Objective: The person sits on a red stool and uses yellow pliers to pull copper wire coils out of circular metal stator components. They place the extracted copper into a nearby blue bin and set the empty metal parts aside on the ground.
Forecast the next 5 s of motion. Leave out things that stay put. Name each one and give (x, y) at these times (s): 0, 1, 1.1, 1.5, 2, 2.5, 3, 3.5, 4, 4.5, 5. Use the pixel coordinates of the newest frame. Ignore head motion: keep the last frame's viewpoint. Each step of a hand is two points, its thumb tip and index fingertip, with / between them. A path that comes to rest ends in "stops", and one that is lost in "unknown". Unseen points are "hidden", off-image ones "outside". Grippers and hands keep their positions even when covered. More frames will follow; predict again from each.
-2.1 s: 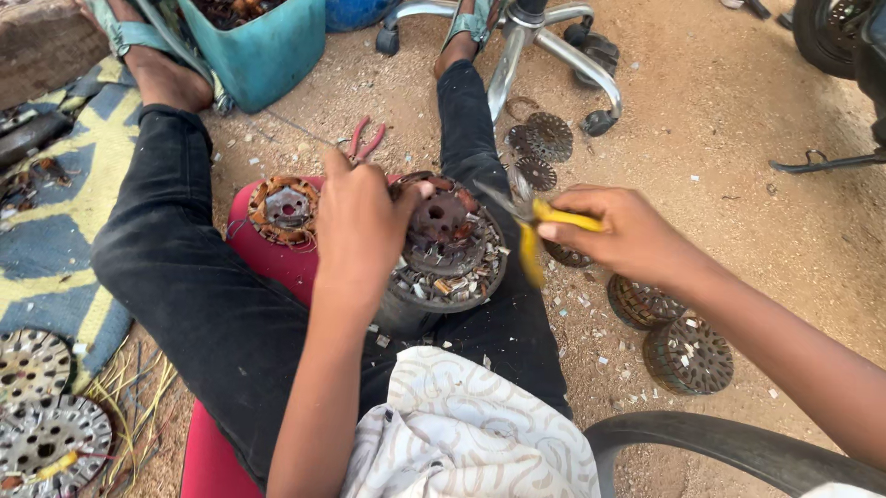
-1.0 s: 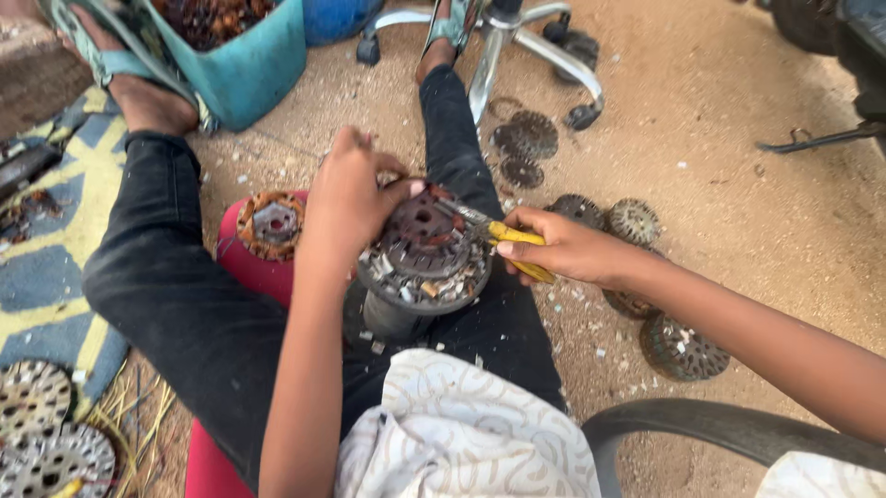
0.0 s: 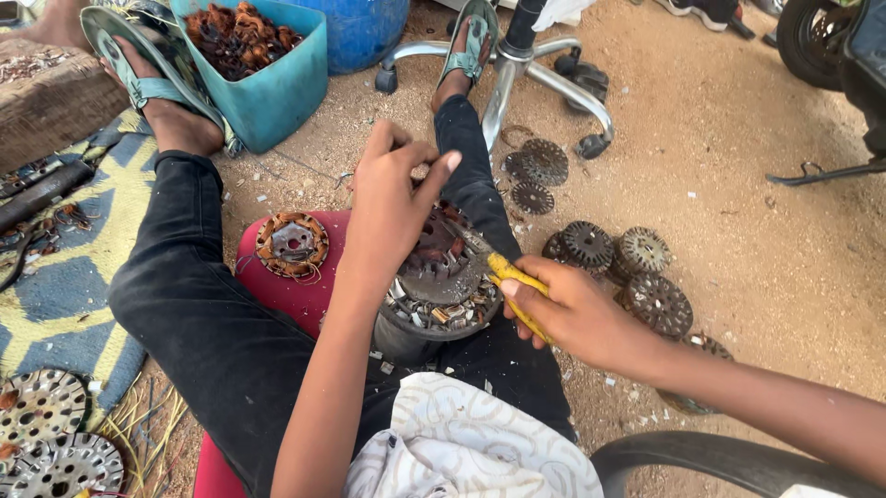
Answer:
yellow-handled pliers: (504, 274) (509, 292) (510, 292) (508, 293) (520, 271) (504, 287) (501, 310) (510, 301) (506, 296) (518, 293) (505, 309)
dark round stator with copper coils: (433, 242) (438, 265) (439, 264) (442, 266) (441, 255) (432, 257) (433, 260) (443, 265) (436, 264) (442, 264) (436, 273)
left hand: (456, 154)/(435, 154) (463, 202)/(448, 196) (463, 203)/(448, 196) (456, 204)/(442, 196) (479, 202)/(451, 198) (469, 203)/(443, 202) (469, 208)/(446, 204) (469, 211)/(451, 208) (468, 210)/(449, 207) (475, 216)/(452, 213) (481, 224)/(455, 218)
right hand: (506, 287)/(505, 300) (519, 287)/(504, 310) (522, 285)/(505, 312) (515, 295)/(496, 313) (535, 284)/(535, 298) (502, 309)/(525, 306) (493, 326)/(506, 297) (521, 289)/(504, 327) (523, 333)/(521, 311) (532, 325)/(530, 282) (508, 347)/(503, 333)

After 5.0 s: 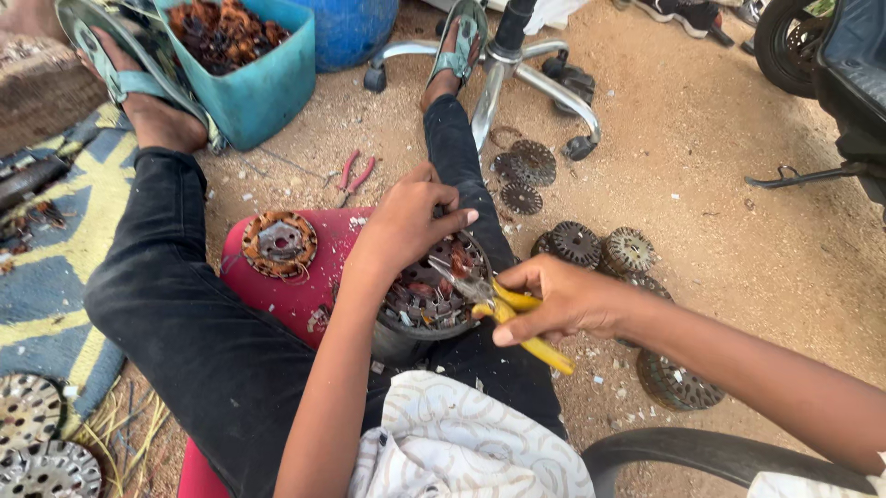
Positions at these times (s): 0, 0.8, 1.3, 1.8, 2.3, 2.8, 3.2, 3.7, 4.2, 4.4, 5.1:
yellow-handled pliers: (497, 304) (482, 324) (485, 329) (487, 320) (493, 307) (498, 301) (499, 315) (486, 342) (494, 322) (494, 313) (491, 328)
left hand: (473, 221)/(446, 215) (471, 220)/(445, 216) (473, 233)/(455, 223) (471, 228)/(447, 225) (448, 204)/(428, 206) (451, 206)/(428, 209) (464, 212)/(435, 213) (485, 232)/(456, 227) (447, 204)/(434, 204) (440, 202)/(423, 204) (462, 212)/(442, 208)
right hand: (500, 341)/(495, 328) (485, 345)/(457, 328) (501, 298)/(438, 349) (477, 338)/(483, 346) (500, 318)/(492, 282) (502, 331)/(522, 321) (504, 298)/(491, 338) (490, 357)/(506, 374) (506, 341)/(509, 319) (504, 333)/(507, 312) (485, 318)/(505, 362)

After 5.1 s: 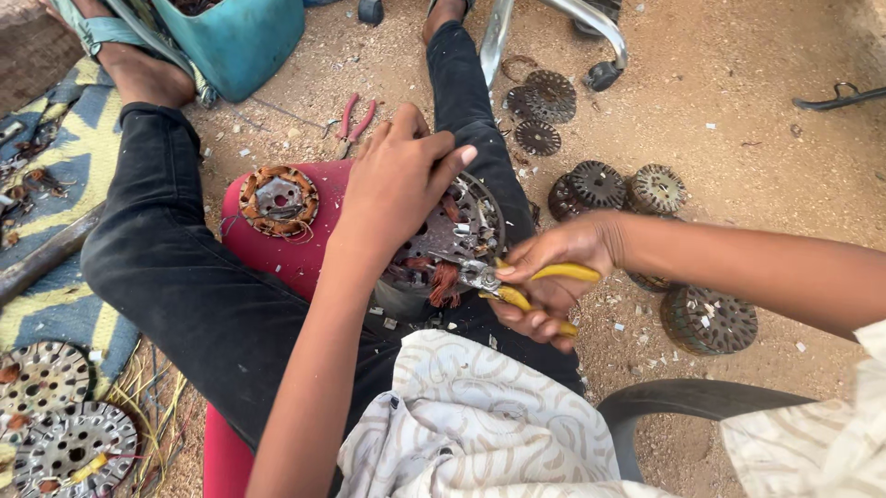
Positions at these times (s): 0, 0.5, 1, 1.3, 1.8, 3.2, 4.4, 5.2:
yellow-handled pliers: (504, 284) (514, 275) (514, 259) (507, 265) (514, 281) (513, 271) (493, 275) (507, 246)
dark round stator with copper coils: (432, 230) (437, 207) (442, 204) (440, 201) (441, 221) (457, 231) (443, 232) (436, 229)
left hand: (469, 157)/(447, 153) (491, 126)/(471, 123) (501, 138)/(484, 137) (502, 135)/(480, 131) (497, 156)/(478, 150) (506, 171)/(484, 161) (493, 169)/(474, 171) (486, 163)/(459, 166)
right hand: (498, 274)/(520, 319) (508, 317)/(531, 317) (522, 290)/(538, 294) (509, 302)/(522, 305) (518, 303)/(538, 317) (528, 285)/(534, 277) (496, 302)/(518, 307) (509, 272)/(526, 255)

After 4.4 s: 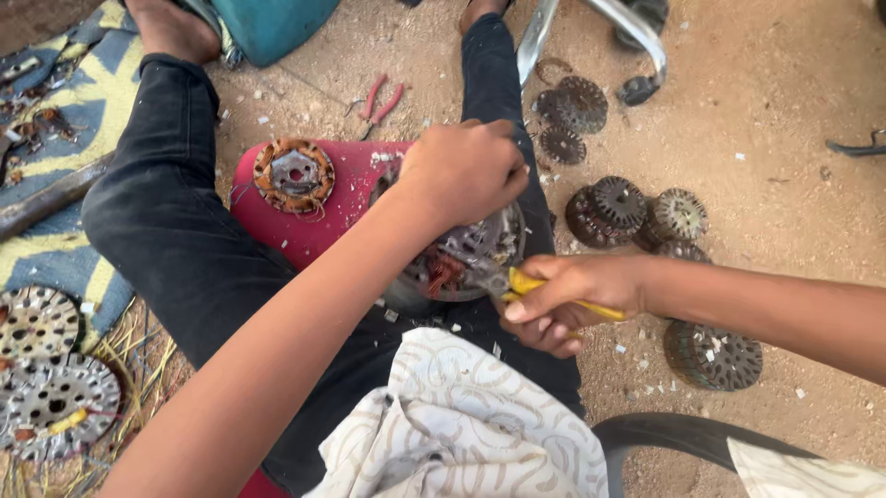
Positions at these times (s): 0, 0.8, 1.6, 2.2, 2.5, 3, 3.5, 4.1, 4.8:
yellow-handled pliers: (512, 285) (528, 256) (521, 268) (526, 254) (511, 285) (523, 258) (510, 256) (480, 288) (528, 233)
dark round stator with copper coils: (464, 232) (457, 228) (461, 232) (457, 232) (454, 242) (456, 230) (455, 225) (427, 213) (424, 209)
left hand: (525, 175)/(504, 174) (519, 167)/(489, 166) (521, 168)/(497, 163) (526, 170)/(493, 170) (521, 171)/(491, 173) (509, 148)/(482, 152) (507, 150)/(479, 158) (484, 136)/(462, 150) (398, 124)/(387, 144)
right hand: (512, 314)/(533, 322) (528, 284)/(546, 268) (532, 289)/(539, 257) (519, 284)/(544, 294) (490, 314)/(539, 329) (538, 254)/(540, 234) (528, 279)/(539, 244) (489, 353)/(477, 271) (545, 279)/(524, 226)

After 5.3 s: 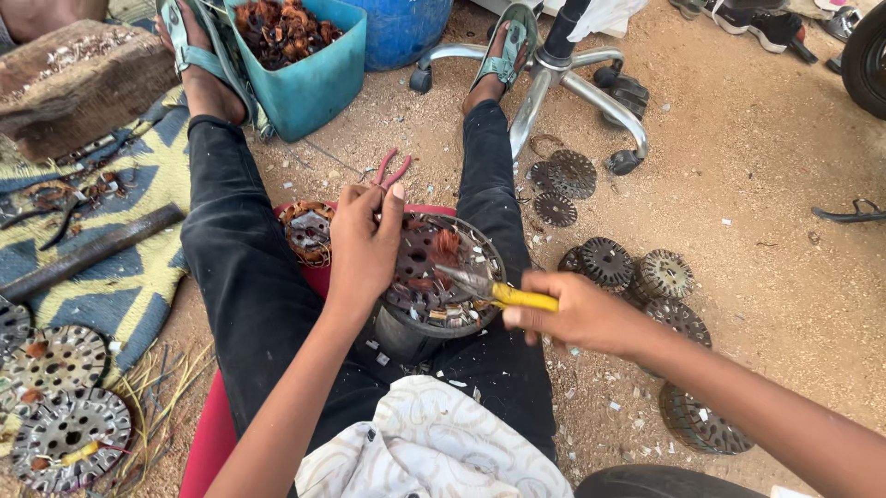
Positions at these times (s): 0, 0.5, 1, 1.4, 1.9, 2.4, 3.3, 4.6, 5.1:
yellow-handled pliers: (500, 293) (502, 288) (492, 289) (498, 288) (493, 296) (494, 300) (520, 371) (493, 371) (493, 371)
small dark metal part: hidden hidden hidden hidden hidden hidden (289, 306) (479, 286) (501, 119)
left hand: (401, 191)/(390, 209) (396, 193)/(392, 209) (415, 195)/(402, 209) (425, 201)/(415, 199) (421, 206)/(405, 212) (416, 204)/(373, 222) (238, 273)/(280, 293) (368, 315)/(414, 275) (191, 317)/(264, 343)
right hand: (507, 314)/(521, 319) (512, 322)/(525, 292) (497, 318)/(491, 297) (505, 325)/(505, 301) (495, 323)/(507, 304) (492, 314)/(509, 318) (535, 388)/(557, 368) (484, 304)/(480, 252) unknown

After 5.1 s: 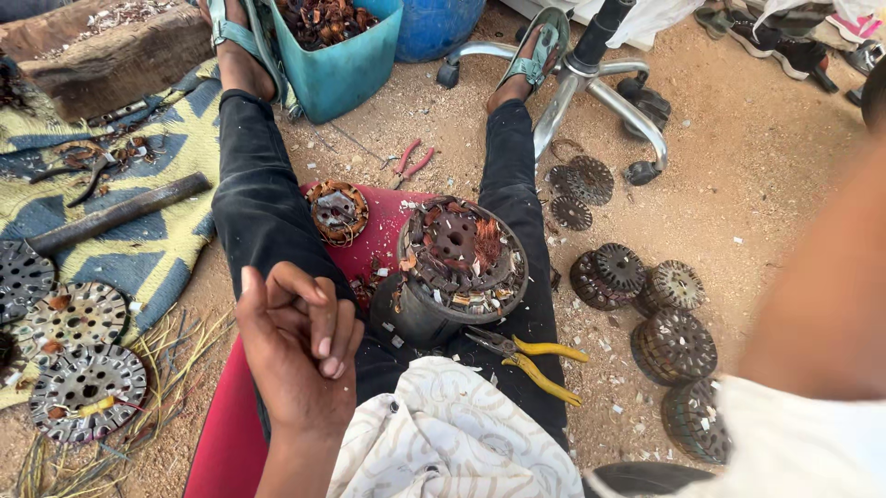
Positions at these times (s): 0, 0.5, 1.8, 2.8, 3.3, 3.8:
yellow-handled pliers: (522, 356) (522, 356) (518, 357) (549, 338) (529, 336) (519, 343)
small dark metal part: (561, 110) outside hidden hidden hidden hidden
left hand: (248, 273)/(313, 305) (346, 283)/(360, 281) (495, 277)/(481, 227) (478, 278)/(492, 242) (485, 283)/(475, 249) (490, 281)/(482, 257)

